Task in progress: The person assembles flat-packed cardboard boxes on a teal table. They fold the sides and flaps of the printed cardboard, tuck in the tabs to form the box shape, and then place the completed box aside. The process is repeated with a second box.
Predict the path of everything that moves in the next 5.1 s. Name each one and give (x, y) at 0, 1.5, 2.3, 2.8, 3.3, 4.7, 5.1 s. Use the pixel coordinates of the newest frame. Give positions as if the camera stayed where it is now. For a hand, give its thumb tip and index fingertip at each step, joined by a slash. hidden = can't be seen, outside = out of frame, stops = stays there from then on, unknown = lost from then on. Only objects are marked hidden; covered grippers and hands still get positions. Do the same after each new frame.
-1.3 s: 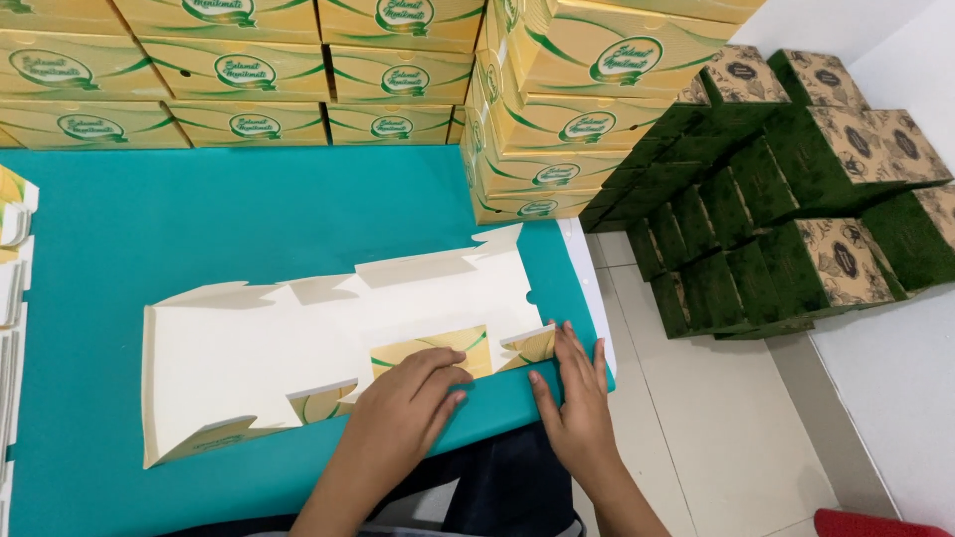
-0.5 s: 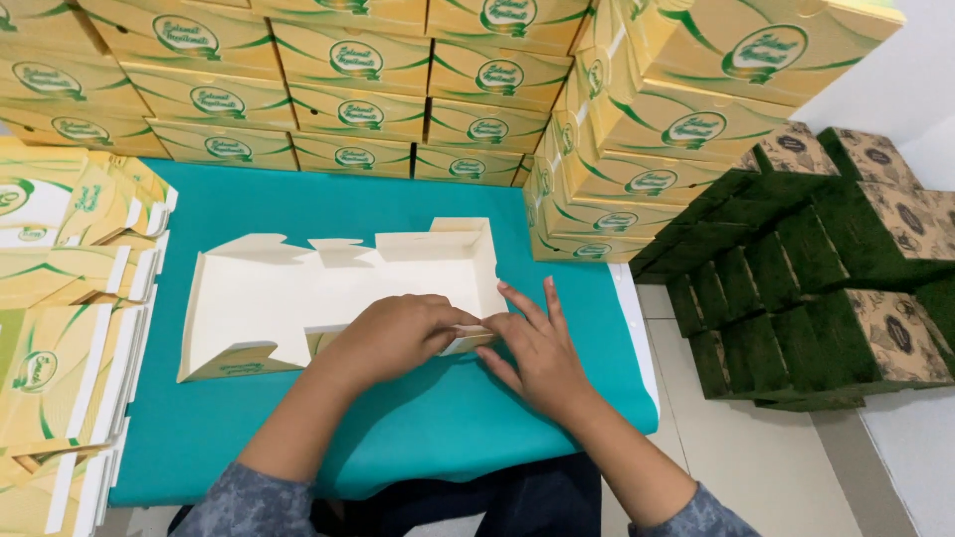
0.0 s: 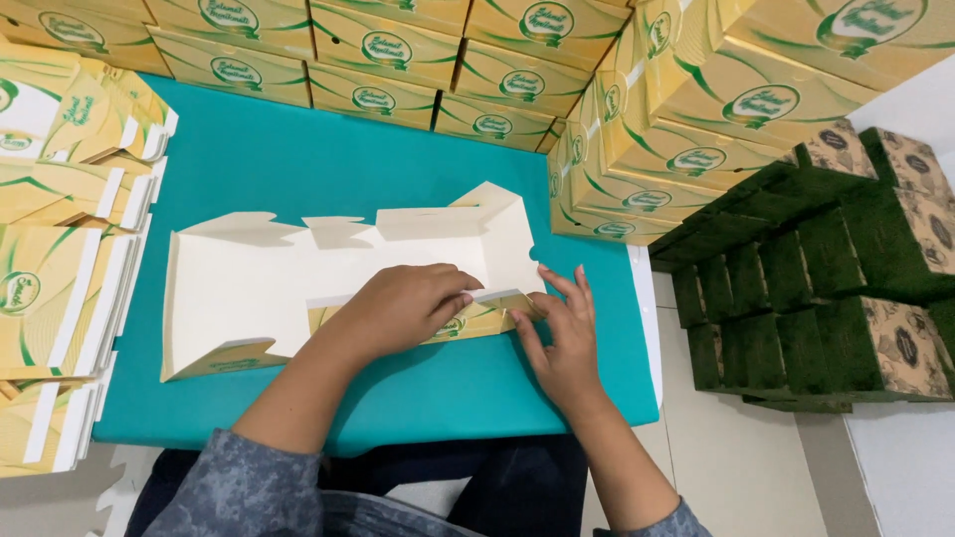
yellow and green cardboard snack box: (355, 280) (383, 238) (370, 235) (366, 229) (367, 234) (400, 213) (409, 210)
left hand: (467, 298)/(474, 295) (476, 296)/(477, 288) (472, 290)/(465, 282) (485, 290)/(484, 263) (336, 317)/(316, 284) (423, 281)/(452, 264) (435, 287)/(463, 268)
right hand: (514, 313)/(524, 302) (520, 301)/(505, 279) (492, 296)/(474, 273) (494, 295)/(483, 282) stops

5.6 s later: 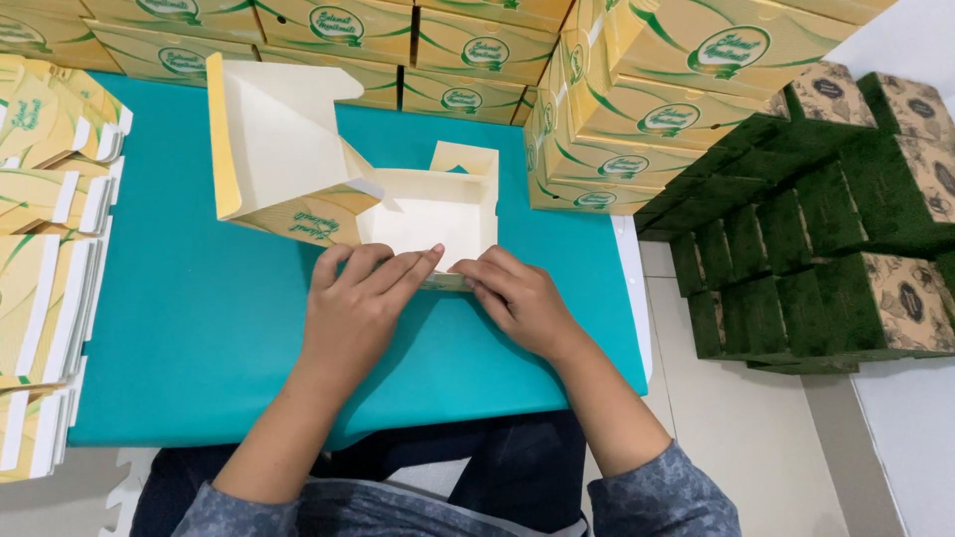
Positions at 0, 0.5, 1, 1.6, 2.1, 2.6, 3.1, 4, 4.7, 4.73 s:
yellow and green cardboard snack box: (366, 194) (365, 193) (381, 209) (386, 238) (397, 170) (412, 141) (403, 133) (402, 136) (390, 133) (389, 133)
left hand: (413, 269)/(434, 254) (423, 275)/(430, 271) (356, 278)/(370, 270) (290, 232)/(309, 203) (386, 233)/(356, 168) (367, 213)/(358, 204) (361, 202)/(352, 203) (363, 227)/(361, 213) (358, 227)/(365, 218) (361, 228)/(367, 219)
right hand: (469, 280)/(451, 269) (464, 277)/(450, 263) (526, 239)/(507, 209) (431, 298)/(422, 267) (374, 229)/(421, 158) (418, 208)/(427, 184) (436, 196)/(442, 195) (409, 215)/(390, 193) (408, 220)/(382, 201) (406, 221)/(381, 201)

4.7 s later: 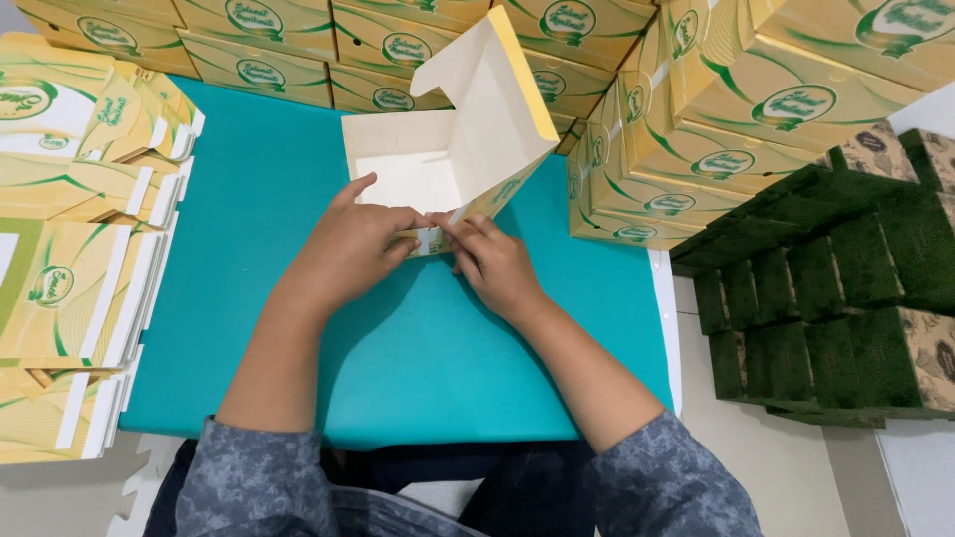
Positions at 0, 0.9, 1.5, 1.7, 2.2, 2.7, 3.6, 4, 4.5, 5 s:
yellow and green cardboard snack box: (449, 154) (447, 156) (449, 154) (449, 154) (443, 148) (425, 202) (442, 211) (445, 214) (444, 215) (443, 223)
left hand: (412, 241)/(418, 233) (396, 227)/(385, 219) (417, 238)/(412, 234) (420, 233)/(416, 230) (433, 237)/(427, 236) (334, 138)/(307, 96) (411, 200)/(367, 117) (420, 203)/(374, 113) (417, 202)/(372, 114) (410, 195)/(378, 108)
right hand: (456, 238)/(435, 217) (452, 242)/(435, 229) (451, 243)/(438, 231) (448, 242)/(438, 229) (458, 238)/(445, 221) (501, 212)/(484, 213) (527, 201)/(510, 194) (511, 209)/(512, 182) (519, 207)/(509, 185) (508, 220)/(507, 174)

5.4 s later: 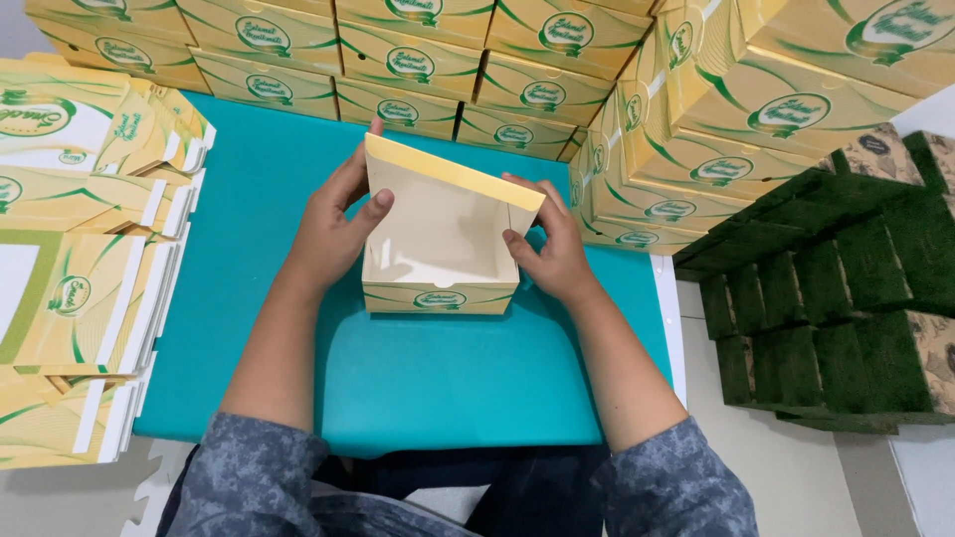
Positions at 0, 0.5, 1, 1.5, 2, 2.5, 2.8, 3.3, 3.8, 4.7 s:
yellow and green cardboard snack box: (445, 233) (446, 233) (441, 216) (446, 205) (451, 208) (451, 194) (450, 190) (450, 189) (451, 188) (437, 170)
left hand: (396, 191)/(380, 124) (379, 183)/(379, 135) (385, 184)/(375, 131) (380, 197)/(381, 147) (394, 244)/(386, 169) (386, 218)/(389, 200) (384, 218)/(392, 202) (385, 223)/(388, 217) (389, 230)/(386, 200) (390, 185)/(372, 165)
right hand: (509, 231)/(508, 175) (511, 229)/(508, 176) (507, 216)/(523, 159) (511, 214)/(517, 170) (527, 242)/(513, 188) (517, 236)/(516, 214) (518, 231)/(515, 219) (518, 231)/(511, 223) (505, 238)/(511, 210) (474, 249)/(483, 198)

